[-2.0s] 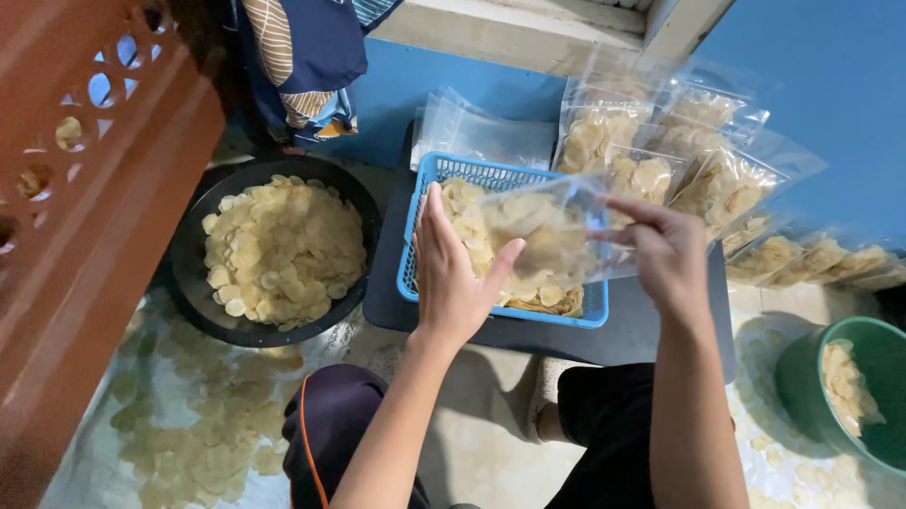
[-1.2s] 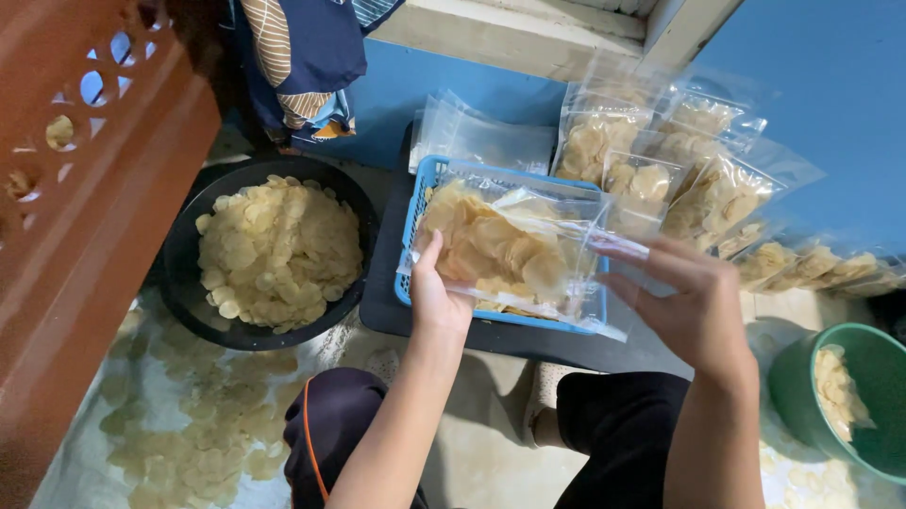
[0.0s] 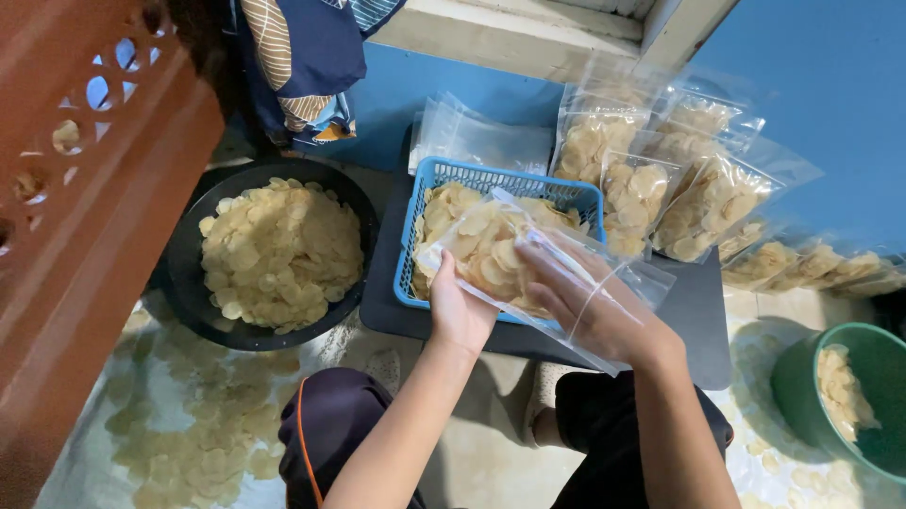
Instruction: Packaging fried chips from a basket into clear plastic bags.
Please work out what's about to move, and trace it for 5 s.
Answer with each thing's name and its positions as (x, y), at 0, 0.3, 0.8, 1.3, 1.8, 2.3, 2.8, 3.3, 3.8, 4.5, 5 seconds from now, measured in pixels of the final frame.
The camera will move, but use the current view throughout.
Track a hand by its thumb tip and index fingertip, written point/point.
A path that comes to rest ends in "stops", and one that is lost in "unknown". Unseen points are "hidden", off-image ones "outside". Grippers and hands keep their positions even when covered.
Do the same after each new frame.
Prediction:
clear zip bag partly filled with chips: (531, 271) (527, 274) (523, 256) (610, 272) (655, 302) (614, 275) (592, 269) (516, 235) (615, 217) (620, 230) (616, 232)
left hand: (440, 240)/(475, 227) (456, 233)/(480, 231) (439, 247)/(466, 234) (529, 274)/(545, 262) (507, 264)/(525, 301) (537, 265)/(574, 269) (537, 267)/(573, 252) (507, 233)/(537, 231) (570, 241)/(479, 196) (528, 245)/(535, 231) (546, 251)/(555, 241)
right hand: (534, 295)/(524, 247) (518, 290)/(508, 246) (613, 277)/(596, 250) (562, 313)/(733, 222) (612, 343)/(767, 226) (580, 336)/(670, 199) (565, 345)/(648, 192) (510, 396)/(565, 227) (604, 254)/(615, 201) (689, 256)/(628, 281) (674, 248)/(633, 199)

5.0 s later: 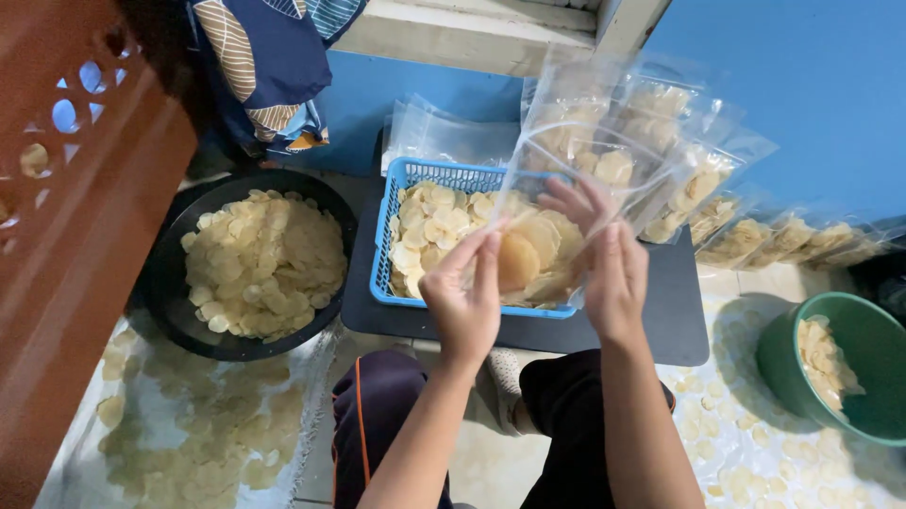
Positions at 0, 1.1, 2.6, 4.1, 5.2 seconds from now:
clear zip bag partly filled with chips: (563, 212) (515, 228) (471, 214) (480, 213) (482, 214)
left hand: (499, 234)/(509, 225) (567, 290)/(471, 158) (494, 259)/(445, 148) (504, 265)/(458, 146) (503, 265)/(458, 148)
right hand: (617, 223)/(578, 180) (500, 301)/(512, 174) (536, 291)/(522, 274) (532, 255)/(526, 224) (511, 266)/(516, 242)

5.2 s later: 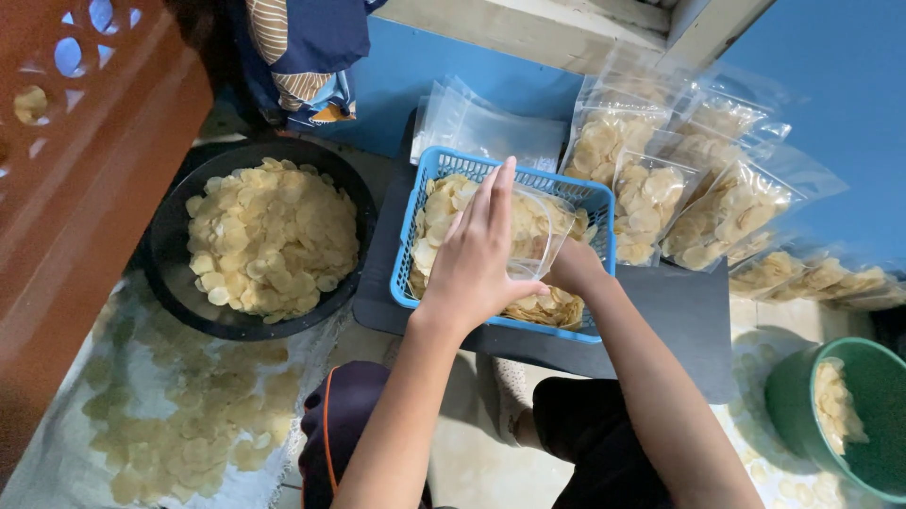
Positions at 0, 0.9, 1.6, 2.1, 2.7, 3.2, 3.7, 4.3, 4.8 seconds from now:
right hand: (532, 277)/(539, 253) (656, 180)/(670, 174) (557, 261)/(567, 239) (562, 239)/(567, 234) (621, 181)/(634, 170) (607, 181)/(598, 190) (568, 260)/(571, 245) (579, 241)/(577, 220) (561, 249)/(571, 245)

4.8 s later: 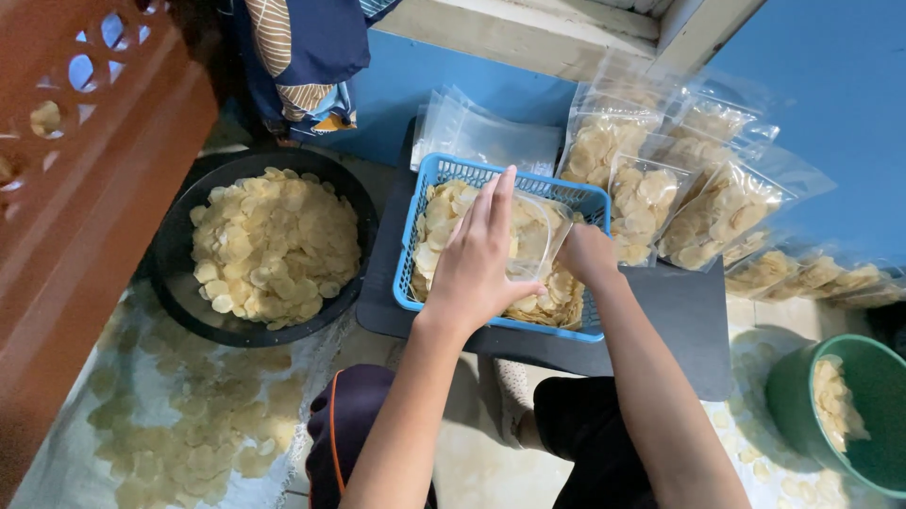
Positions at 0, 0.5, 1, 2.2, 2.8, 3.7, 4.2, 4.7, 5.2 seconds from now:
right hand: (560, 251)/(569, 247) (593, 181)/(615, 177) (556, 209)/(579, 187) (539, 247)/(540, 242) (655, 179)/(652, 171) (571, 275)/(569, 266) (581, 234)/(585, 218) (557, 239)/(558, 236) (600, 172)/(601, 160)

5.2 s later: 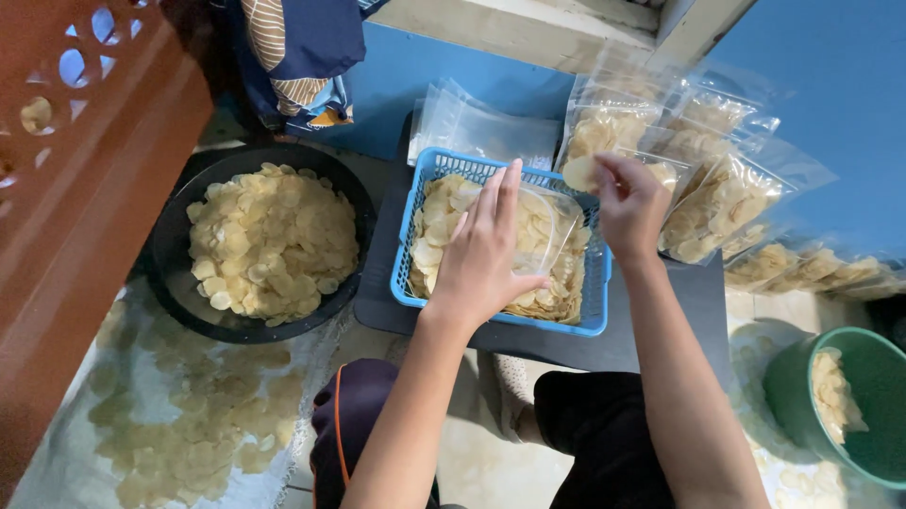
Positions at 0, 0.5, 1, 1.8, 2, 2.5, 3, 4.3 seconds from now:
right hand: (599, 166)/(599, 153) (576, 187)/(581, 179) (560, 259)/(564, 254) (558, 258)/(564, 243) (551, 266)/(558, 243) (553, 229)/(558, 213) (594, 185)/(615, 176) (576, 249)/(573, 243)

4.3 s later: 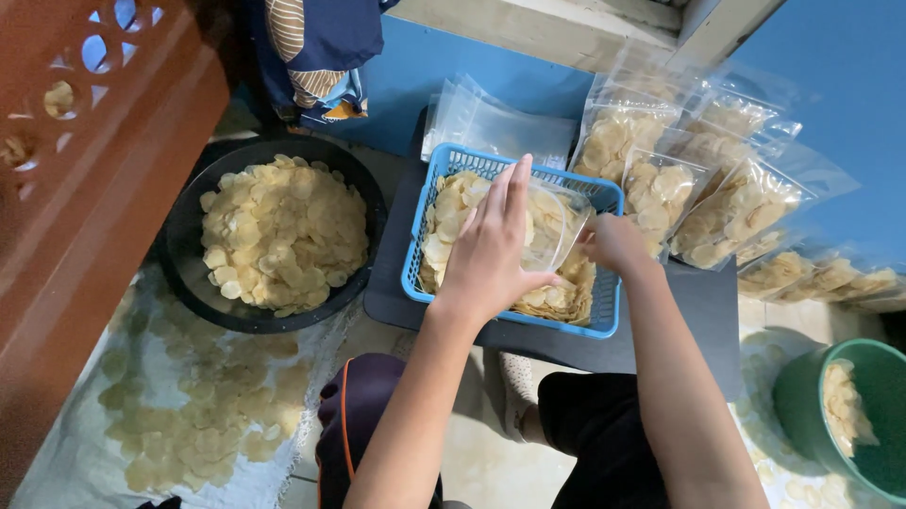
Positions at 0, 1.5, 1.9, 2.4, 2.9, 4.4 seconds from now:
right hand: (587, 250)/(584, 245) (630, 171)/(612, 170) (549, 271)/(547, 254) (544, 270)/(550, 246) (545, 257)/(557, 228) (524, 249)/(531, 202)

